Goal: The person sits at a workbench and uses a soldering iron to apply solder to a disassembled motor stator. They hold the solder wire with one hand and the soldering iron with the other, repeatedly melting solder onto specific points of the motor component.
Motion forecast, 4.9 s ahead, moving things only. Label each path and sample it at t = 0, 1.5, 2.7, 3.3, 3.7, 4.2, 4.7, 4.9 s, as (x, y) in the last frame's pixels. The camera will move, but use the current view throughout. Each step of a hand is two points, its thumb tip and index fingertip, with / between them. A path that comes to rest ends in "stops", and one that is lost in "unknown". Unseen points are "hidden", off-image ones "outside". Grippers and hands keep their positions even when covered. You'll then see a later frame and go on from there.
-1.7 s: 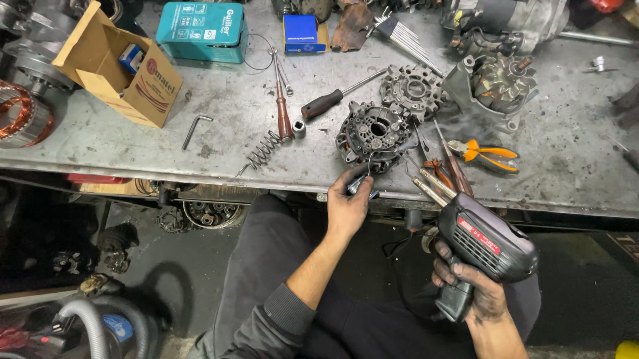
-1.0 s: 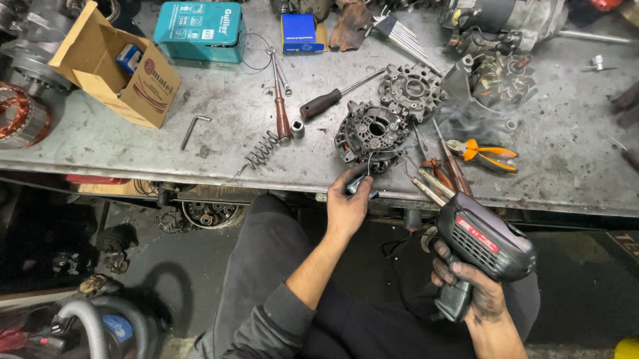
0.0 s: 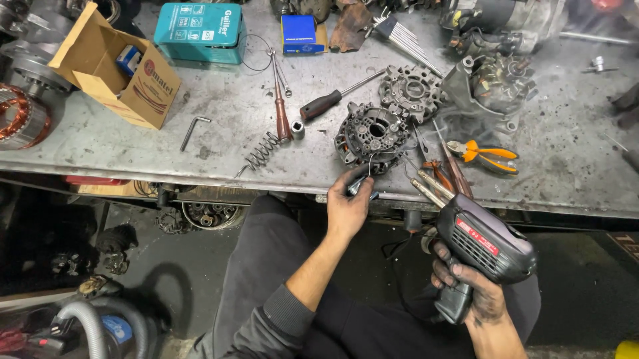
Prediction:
black soldering gun with red label: (483, 241) (517, 234) (528, 240) (525, 239) (521, 240) (521, 237) (516, 247) (518, 246)
blue spool of solder wire: (360, 186) (358, 199) (355, 214) (366, 205) (364, 183) (369, 185) (368, 183) (361, 183)
left hand: (370, 180)/(369, 168) (362, 190)/(361, 180) (346, 191)/(352, 182) (353, 194)/(359, 180) (363, 165)/(367, 159) (383, 187)/(377, 177) (377, 187)/(375, 174) (377, 180)/(368, 176)
right hand: (456, 272)/(447, 231) (491, 263)/(472, 234) (502, 267)/(480, 235) (499, 270)/(476, 241) (494, 272)/(473, 241) (494, 268)/(475, 241) (492, 279)/(474, 244) (492, 278)/(475, 235)

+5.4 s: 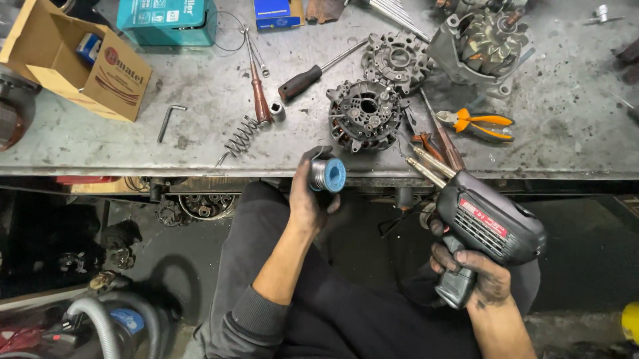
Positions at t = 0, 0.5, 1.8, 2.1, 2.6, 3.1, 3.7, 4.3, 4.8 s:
blue spool of solder wire: (329, 176) (334, 187) (343, 191) stops
left hand: (308, 160)/(320, 150) (328, 170)/(335, 156) (345, 176)/(345, 160) (346, 176)/(345, 158) (346, 176)/(345, 158) stops

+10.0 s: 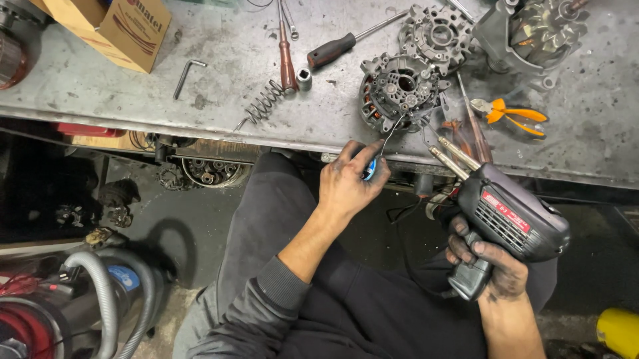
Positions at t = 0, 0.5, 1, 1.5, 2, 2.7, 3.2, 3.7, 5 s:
black soldering gun with red label: (509, 215) (510, 216) (512, 216) (511, 216) (511, 216) (510, 215) (511, 217) (514, 217) (523, 227)
left hand: (383, 162)/(381, 141) (384, 161)/(381, 141) (384, 160)/(381, 141) (386, 162)/(383, 143) (386, 161)/(382, 141) (387, 162)/(383, 143) (386, 161)/(382, 142) (383, 161)/(381, 142) (358, 150)/(365, 146)
right hand: (480, 250)/(468, 207) (483, 251)/(470, 206) (484, 252)/(472, 206) (484, 252)/(472, 205) (483, 253)/(470, 207) (481, 252)/(469, 206) (486, 254)/(466, 218) (486, 253)/(470, 209) (490, 264)/(477, 217)

